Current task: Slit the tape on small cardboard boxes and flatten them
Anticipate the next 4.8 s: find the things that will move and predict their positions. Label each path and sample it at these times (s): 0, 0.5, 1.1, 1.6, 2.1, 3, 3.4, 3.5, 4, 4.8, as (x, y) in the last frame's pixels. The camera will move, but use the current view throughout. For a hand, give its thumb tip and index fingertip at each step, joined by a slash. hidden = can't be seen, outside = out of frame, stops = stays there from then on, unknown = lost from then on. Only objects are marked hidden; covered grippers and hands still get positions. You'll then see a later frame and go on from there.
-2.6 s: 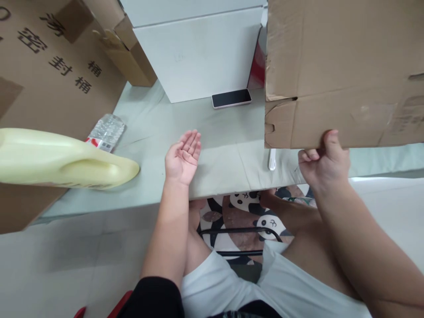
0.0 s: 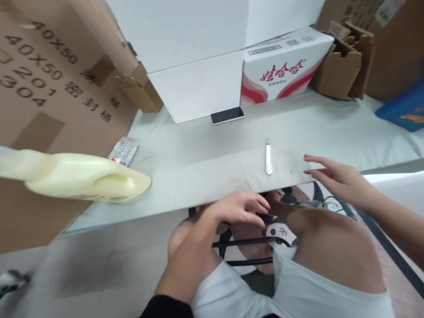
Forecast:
small brown cardboard box: (142, 91) (142, 91) (137, 95) (135, 103) (196, 159) (218, 155) (221, 155) (221, 156) (203, 129) (225, 134)
left hand: (258, 212)/(260, 204) (225, 175)/(232, 171) (188, 163)/(192, 160) (168, 159)/(169, 155) (148, 160)/(153, 142) (182, 156)/(172, 144) (204, 150)/(205, 142) (203, 151)/(206, 145) (167, 147)/(182, 143) (199, 155)/(195, 135)
right hand: (309, 170)/(301, 160) (259, 162)/(254, 155) (135, 106)/(131, 100) (135, 108)/(134, 108) (223, 152)/(224, 164) (247, 163)/(243, 153) (246, 170)/(238, 158) (250, 166)/(242, 150) (230, 178)/(221, 156) (240, 166)/(237, 154)

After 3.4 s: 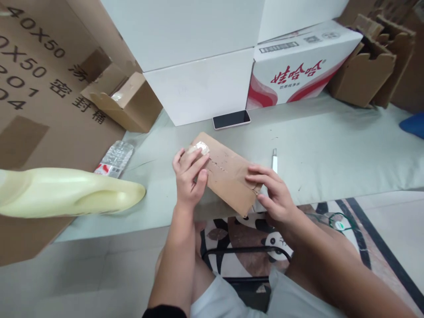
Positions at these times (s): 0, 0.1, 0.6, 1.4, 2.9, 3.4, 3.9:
small brown cardboard box: (225, 173) (225, 174) (206, 142) (231, 148) (233, 153) stops
white utility knife: (275, 163) (275, 163) (275, 163) (275, 163) (297, 191) (293, 196) (285, 195)
left hand: (205, 168)/(207, 156) (204, 170)/(208, 159) (163, 161)/(181, 154) (200, 174)/(196, 148) (249, 194)/(242, 169) (247, 193)/(243, 172) (249, 193)/(240, 173)
right hand: (254, 196)/(244, 180) (258, 191)/(250, 171) (234, 203)/(225, 175) (247, 187)/(243, 174) (265, 179)/(254, 168) (260, 179)/(252, 173) (256, 179)/(249, 175)

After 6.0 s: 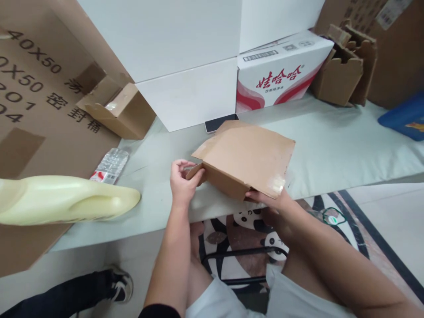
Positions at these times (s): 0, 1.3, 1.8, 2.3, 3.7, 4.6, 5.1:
small brown cardboard box: (244, 161) (231, 179) (227, 179) (215, 162) (371, 65) (371, 60) (371, 57)
flattened brown cardboard boxes: (338, 75) (338, 75) (338, 75) (338, 75) (338, 75) (345, 63) (349, 56)
left hand: (203, 169)/(190, 166) (192, 169)/(191, 167) (184, 171)/(184, 173) unknown

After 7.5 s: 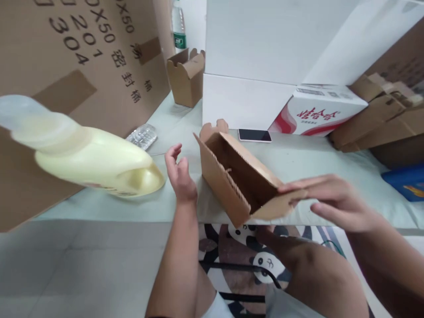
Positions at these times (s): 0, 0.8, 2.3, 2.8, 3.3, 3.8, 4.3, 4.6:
small brown cardboard box: (242, 179) (267, 177) (277, 165) (278, 166) (276, 169) (277, 168) (278, 165) (271, 159)
white utility knife: (292, 183) (292, 183) (292, 183) (307, 182) (351, 223) (327, 218) (407, 230) (308, 189)
left hand: (184, 158)/(182, 147) (240, 159)/(226, 144) (267, 182)/(267, 168) (265, 182)/(276, 174) (283, 203)/(282, 184) (283, 200)/(281, 184) (281, 199)/(271, 163) (255, 175)/(250, 156)
right hand: (304, 208)/(288, 211) (300, 198)/(312, 176) (299, 196)/(284, 176) (310, 186)/(305, 181) (325, 218)/(341, 223) (308, 215)/(315, 218) (359, 215)/(384, 209) (295, 190)/(293, 180)

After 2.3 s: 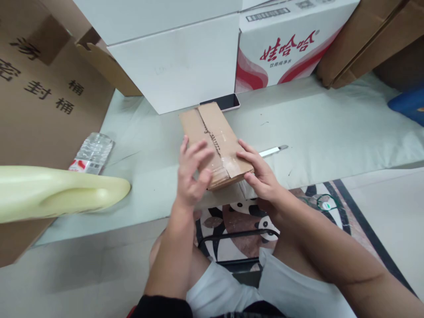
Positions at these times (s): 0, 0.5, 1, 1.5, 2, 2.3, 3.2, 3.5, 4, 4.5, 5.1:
small brown cardboard box: (215, 146) (215, 149) (208, 155) (211, 152) (209, 150) (206, 141) (200, 141) (195, 136) (190, 139) (202, 146) (209, 153)
white utility knife: (272, 151) (278, 146) (295, 195) (269, 195) (368, 189) (275, 156) (279, 160) stops
left hand: (205, 169)/(208, 152) (205, 169)/(216, 156) (230, 187)/(227, 166) (231, 183)/(227, 165) (227, 183)/(204, 145) (189, 165)/(184, 143) (166, 159)/(171, 155) (162, 157)/(163, 155) (166, 158)/(159, 148) (185, 173)/(159, 141) (190, 186)/(166, 137)
right hand: (246, 175)/(233, 154) (281, 151)/(277, 146) (260, 200)/(269, 206) (248, 198)/(248, 202) (311, 182)/(333, 172) (264, 160)/(263, 148) (237, 180)/(236, 151) (233, 179)/(237, 148) (229, 174)/(231, 145) (240, 161)/(261, 128) (233, 162)/(262, 118)

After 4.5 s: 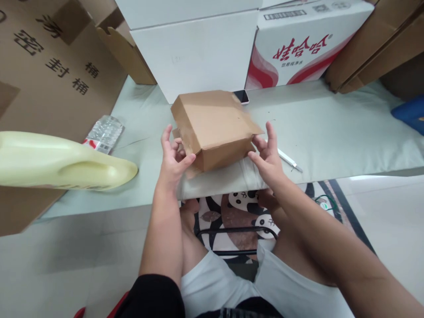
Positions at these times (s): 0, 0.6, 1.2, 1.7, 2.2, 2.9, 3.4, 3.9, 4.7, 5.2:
small brown cardboard box: (215, 130) (220, 135) (234, 146) (219, 155) (206, 133) outside outside hidden hidden hidden
small brown cardboard box: (127, 53) (127, 53) (127, 53) (127, 53) (127, 53) (127, 53) (127, 53) (127, 53) (115, 50) (106, 89)
left hand: (194, 156)/(170, 125) (200, 167)/(179, 121) (186, 156)/(173, 131) (178, 144)/(177, 148) unknown
right hand: (247, 151)/(269, 121) (240, 151)/(271, 111) (283, 133)/(275, 127) (280, 135)/(275, 129) (273, 144)/(265, 138) outside outside unknown

